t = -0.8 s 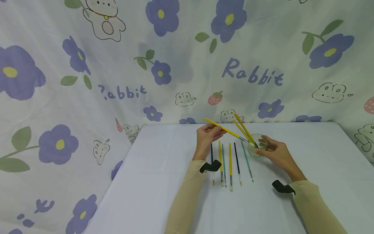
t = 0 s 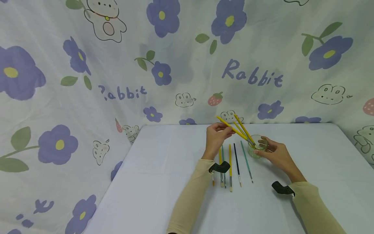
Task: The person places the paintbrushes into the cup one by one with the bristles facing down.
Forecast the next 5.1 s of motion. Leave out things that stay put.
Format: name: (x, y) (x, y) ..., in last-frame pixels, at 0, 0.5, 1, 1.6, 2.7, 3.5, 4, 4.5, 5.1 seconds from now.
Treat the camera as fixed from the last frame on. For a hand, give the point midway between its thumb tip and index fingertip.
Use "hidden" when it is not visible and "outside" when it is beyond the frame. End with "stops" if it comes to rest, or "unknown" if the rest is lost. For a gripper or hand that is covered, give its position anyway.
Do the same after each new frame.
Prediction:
dark blue paintbrush: (213, 178) (213, 178) (213, 178) (213, 178) (213, 178) (207, 162) (203, 163) (203, 159) (206, 150)
left hand: (226, 127) (230, 129) (226, 131) (208, 135) (205, 148) (205, 156) (204, 155) (204, 149) (206, 141)

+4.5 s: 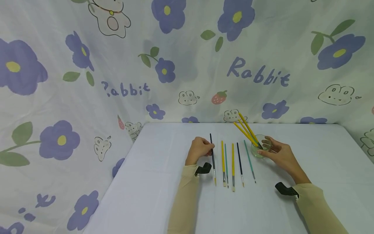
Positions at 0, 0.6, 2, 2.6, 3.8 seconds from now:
dark blue paintbrush: (213, 160) (221, 151) (236, 135) (241, 132) (247, 135)
left hand: (207, 148) (209, 140) (221, 131) (228, 127) (238, 131)

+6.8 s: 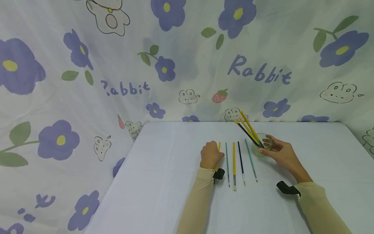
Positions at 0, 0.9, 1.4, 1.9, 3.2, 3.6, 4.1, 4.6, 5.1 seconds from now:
yellow paintbrush: (217, 164) (226, 149) (229, 140) (232, 137) (243, 131) (245, 131) (247, 132) (249, 134) (250, 138)
left hand: (214, 155) (216, 139) (216, 133) (218, 130) (232, 126) (237, 128) (239, 129) (239, 130) (224, 130)

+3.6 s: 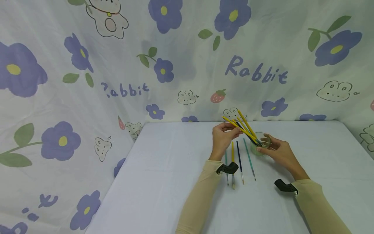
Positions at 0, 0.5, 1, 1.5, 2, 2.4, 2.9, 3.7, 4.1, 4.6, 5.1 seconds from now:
yellow paintbrush: (243, 131) (245, 131) (247, 134) (248, 138) stops
teal paintbrush: (226, 163) (226, 163) (226, 163) (226, 163) (226, 163) (226, 163) (222, 164) (218, 160) (224, 151) (229, 144) (234, 141)
left hand: (234, 127) (237, 129) (236, 129) (222, 130) (220, 143) (220, 151) (217, 156) (213, 148) (212, 141) (215, 138) (219, 136)

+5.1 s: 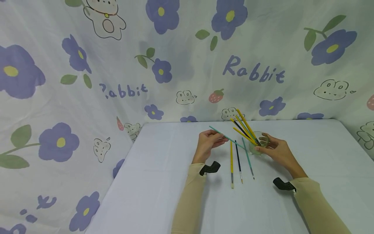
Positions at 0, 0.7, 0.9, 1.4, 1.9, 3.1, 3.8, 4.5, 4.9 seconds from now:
teal paintbrush: (232, 140) (236, 133) (238, 132) (242, 131) (244, 131) stops
left hand: (218, 135) (222, 129) (224, 127) (229, 124) (233, 126) (231, 129) (221, 139) (225, 151) (225, 155)

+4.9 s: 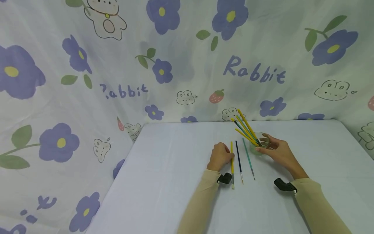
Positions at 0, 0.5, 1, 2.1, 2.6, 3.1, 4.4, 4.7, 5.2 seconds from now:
yellow paintbrush: (233, 165) (223, 165) (223, 165) (228, 142) (230, 138) (234, 135) (245, 129) (246, 129) (247, 131)
left hand: (225, 156) (220, 155) (218, 156) (216, 136) (217, 133) (221, 131) (235, 125) (237, 127) (237, 128)

